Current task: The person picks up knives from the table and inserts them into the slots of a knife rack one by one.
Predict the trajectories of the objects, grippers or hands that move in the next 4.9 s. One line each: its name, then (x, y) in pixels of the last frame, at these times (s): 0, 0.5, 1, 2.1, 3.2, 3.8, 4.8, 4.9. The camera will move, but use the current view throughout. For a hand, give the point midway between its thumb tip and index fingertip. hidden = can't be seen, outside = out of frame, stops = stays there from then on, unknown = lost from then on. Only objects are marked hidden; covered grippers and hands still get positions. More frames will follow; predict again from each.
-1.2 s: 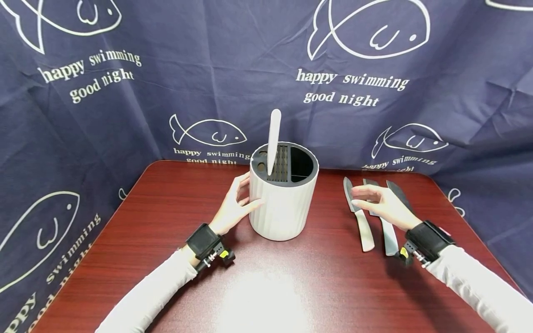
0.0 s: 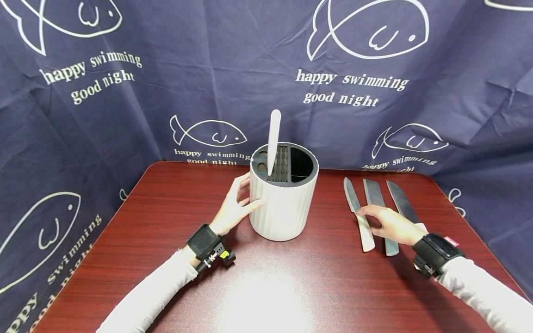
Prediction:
slim knife with cream handle: (359, 212) (359, 212) (359, 212) (359, 212) (356, 206) (357, 198) (364, 185) (364, 184)
right hand: (362, 224) (364, 227) (366, 228) (364, 229) (359, 219) (361, 207) (368, 190) (370, 189)

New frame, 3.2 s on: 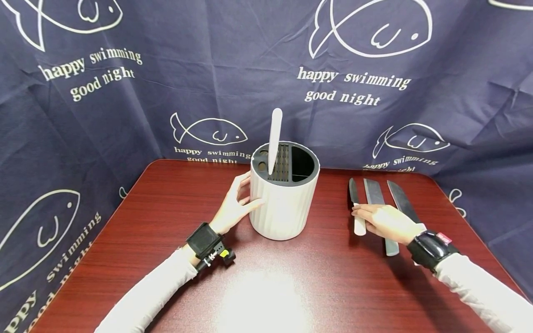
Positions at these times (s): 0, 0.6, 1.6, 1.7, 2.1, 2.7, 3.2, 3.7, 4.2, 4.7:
slim knife with cream handle: (356, 205) (358, 197) (365, 185) (366, 184) (369, 181) (370, 177) (374, 173) (383, 165) (393, 156) (393, 151)
right hand: (360, 219) (361, 207) (370, 190) (371, 188) (380, 180) (386, 174) (394, 169) (409, 161) (422, 153) (424, 151)

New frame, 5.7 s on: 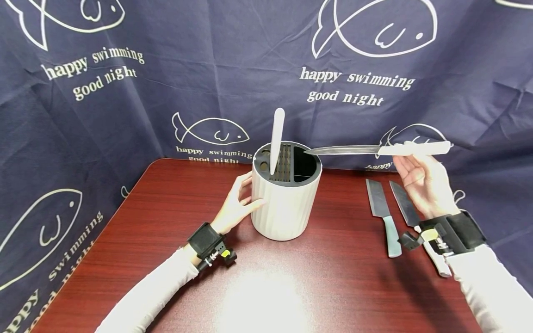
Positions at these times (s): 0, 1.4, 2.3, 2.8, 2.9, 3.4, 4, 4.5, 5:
slim knife with cream handle: (381, 150) (356, 146) (342, 131) (337, 127) (336, 126) (329, 128) (326, 128) (323, 128) (308, 132)
right hand: (410, 148) (383, 138) (370, 112) (361, 107) (361, 105) (352, 106) unknown

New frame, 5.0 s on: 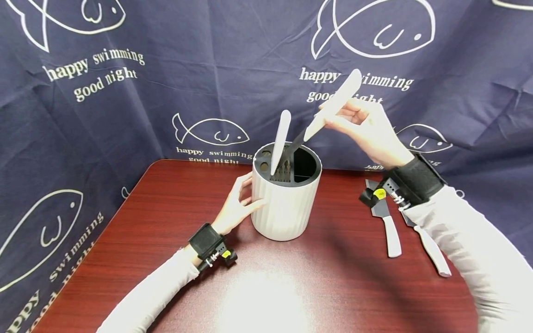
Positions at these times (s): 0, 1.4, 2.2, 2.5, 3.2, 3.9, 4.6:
slim knife with cream handle: (308, 132) (283, 156) stops
right hand: (320, 115) (283, 146) (283, 145) (286, 144) (315, 149) (339, 160) (358, 177)

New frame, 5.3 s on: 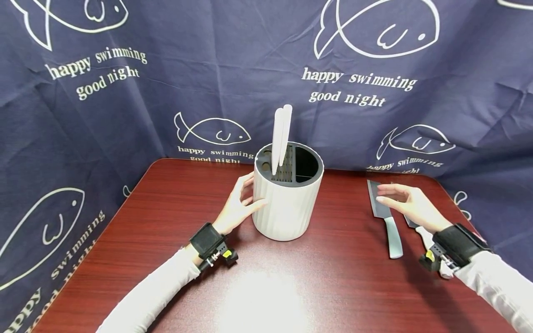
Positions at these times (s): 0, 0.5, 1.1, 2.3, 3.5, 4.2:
right hand: (378, 195) (387, 205) (395, 219) (396, 232) (394, 235) (394, 236)

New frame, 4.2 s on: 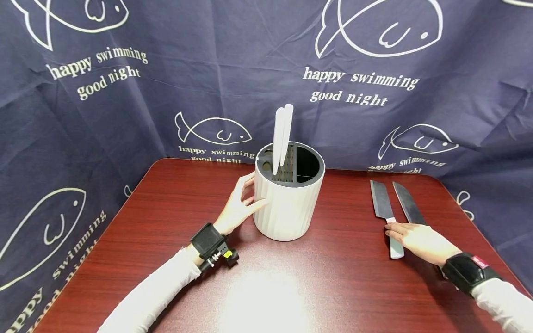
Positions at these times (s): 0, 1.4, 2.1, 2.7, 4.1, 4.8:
square-tipped knife with pale blue handle: (391, 219) (389, 208) (392, 198) (399, 192) (413, 186) (412, 185)
right hand: (395, 236) (392, 216) (397, 210) (403, 201) (424, 185) (433, 183)

